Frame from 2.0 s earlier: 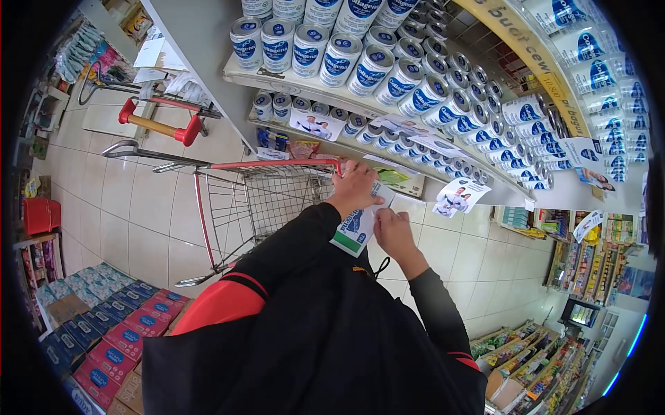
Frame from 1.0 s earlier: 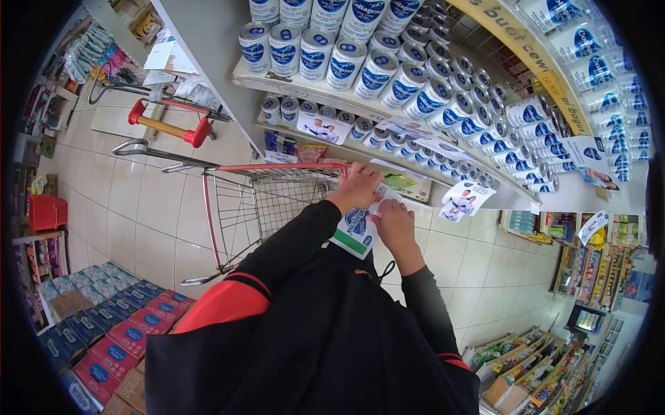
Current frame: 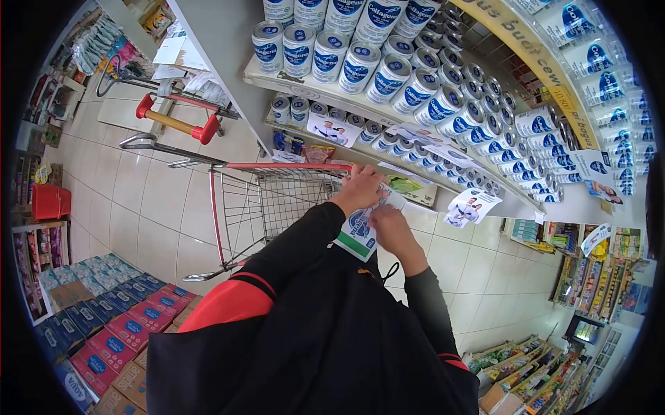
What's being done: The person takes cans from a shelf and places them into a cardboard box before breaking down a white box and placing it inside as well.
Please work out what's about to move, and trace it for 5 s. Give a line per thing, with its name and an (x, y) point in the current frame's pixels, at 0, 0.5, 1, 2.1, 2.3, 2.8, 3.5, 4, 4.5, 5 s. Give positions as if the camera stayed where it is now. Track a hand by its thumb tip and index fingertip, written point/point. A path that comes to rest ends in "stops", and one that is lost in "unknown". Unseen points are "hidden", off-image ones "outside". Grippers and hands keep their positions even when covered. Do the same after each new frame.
white cardboard box of milk cans: (366, 222) (353, 215) (349, 207) (355, 212) (356, 210) (362, 213) (360, 211) stops
strip of clear packing tape: hidden (389, 232) (374, 223) (339, 215) (345, 207) (343, 215) (343, 208) (343, 209) (396, 219) (473, 248)
left hand: (384, 197)/(385, 184) (380, 197)/(368, 175) (360, 242)/(340, 176) (331, 232)/(324, 179) (334, 226)/(319, 187) (336, 235)/(316, 194) (329, 225)/(321, 195) (335, 224)/(319, 196) (325, 227)/(316, 205) (320, 219)/(316, 203)
right hand: (373, 222)/(374, 216) (387, 231)/(389, 231) (379, 217)/(377, 218) (339, 212)/(341, 213) (346, 201)/(347, 203) (345, 211)/(346, 213) (350, 200)/(354, 198) (347, 208)/(350, 205) (399, 219)/(401, 217) (495, 261)/(496, 259)

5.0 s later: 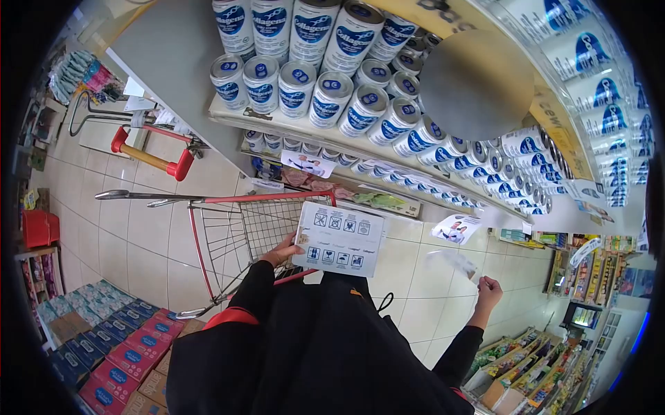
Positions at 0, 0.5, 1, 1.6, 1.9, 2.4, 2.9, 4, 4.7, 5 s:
white cardboard box of milk cans: (340, 239) (342, 240) (327, 238) (267, 243) (265, 247) (265, 248) (253, 237) (339, 232) (342, 243) (346, 240)
strip of clear packing tape: (459, 267) (379, 264) (371, 268) (360, 273) (304, 249) hidden hidden hidden hidden hidden
left hand: (302, 253)/(298, 233) (315, 260)/(298, 228) (332, 273)/(314, 254) (270, 248)/(263, 246) (240, 252)/(229, 247) (236, 254)/(252, 256) (235, 247)/(247, 253) (330, 267)/(310, 247) (342, 250)/(296, 234) (342, 255)/(295, 236)
right hand: (481, 279)/(483, 277) (383, 265)/(378, 248) (358, 264)/(362, 255) (369, 257)/(365, 255) (300, 236)/(302, 235) (252, 222)/(262, 218) (267, 212)/(270, 211) (375, 245)/(377, 243) (375, 244)/(370, 227) (380, 237)/(379, 229)

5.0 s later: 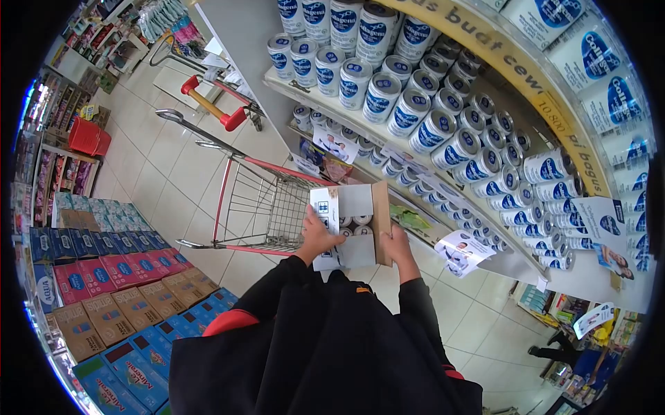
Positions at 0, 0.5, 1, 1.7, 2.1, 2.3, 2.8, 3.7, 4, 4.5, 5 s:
white cardboard box of milk cans: (349, 226) (350, 227) (357, 228) (356, 224) (356, 227) (358, 228) (346, 231) (362, 229) (352, 227) (343, 209) (343, 206)
left hand: (341, 239)/(305, 206) (356, 249)/(364, 225) (342, 270)/(349, 268) (334, 270)/(340, 272) (342, 272)/(344, 270) (337, 282)/(338, 277) (294, 259)/(287, 261) (321, 246)/(309, 227) (326, 229)/(304, 207) (313, 217)/(302, 194) (318, 210)/(290, 178)
right hand: (382, 234)/(385, 228) (383, 236)/(388, 233) (382, 236)/(387, 231) (386, 228)/(392, 220) (386, 233)/(391, 226) (390, 230)/(394, 224) (389, 234)/(396, 228) (400, 231)/(407, 224) (393, 230)/(400, 228) (385, 208)/(393, 205) (419, 218)/(420, 215)

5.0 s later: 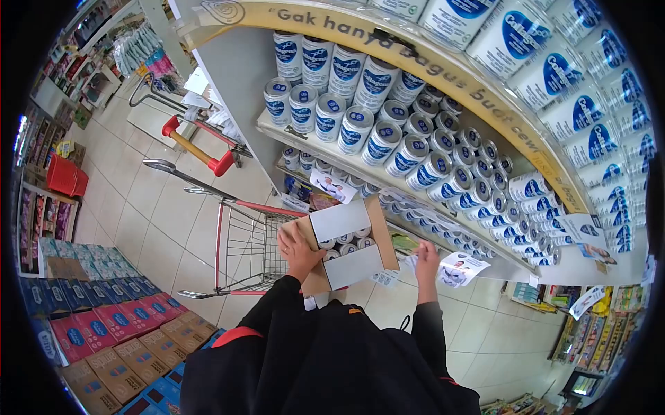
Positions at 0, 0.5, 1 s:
left hand: (321, 251)/(291, 223) (323, 250)/(319, 216) (319, 243)/(318, 214)
right hand: (417, 246)/(417, 243) (353, 270)/(355, 252) (379, 299)/(377, 294)

